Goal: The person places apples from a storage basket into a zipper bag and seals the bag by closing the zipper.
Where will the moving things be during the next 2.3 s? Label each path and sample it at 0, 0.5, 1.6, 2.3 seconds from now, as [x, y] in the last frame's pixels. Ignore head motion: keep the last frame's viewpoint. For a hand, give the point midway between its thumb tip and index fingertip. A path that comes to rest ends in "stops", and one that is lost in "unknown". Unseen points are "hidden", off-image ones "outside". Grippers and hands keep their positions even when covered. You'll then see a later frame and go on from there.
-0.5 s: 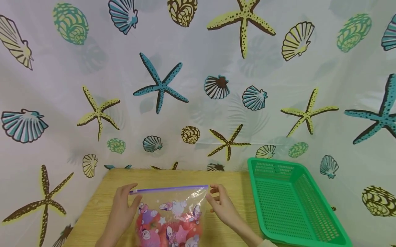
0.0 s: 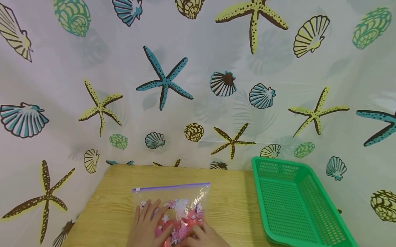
patterned zipper bag with apples: [171, 217] [173, 217] [173, 217] [155, 199]
left hand: [173, 211] [183, 199] [175, 209] [159, 186]

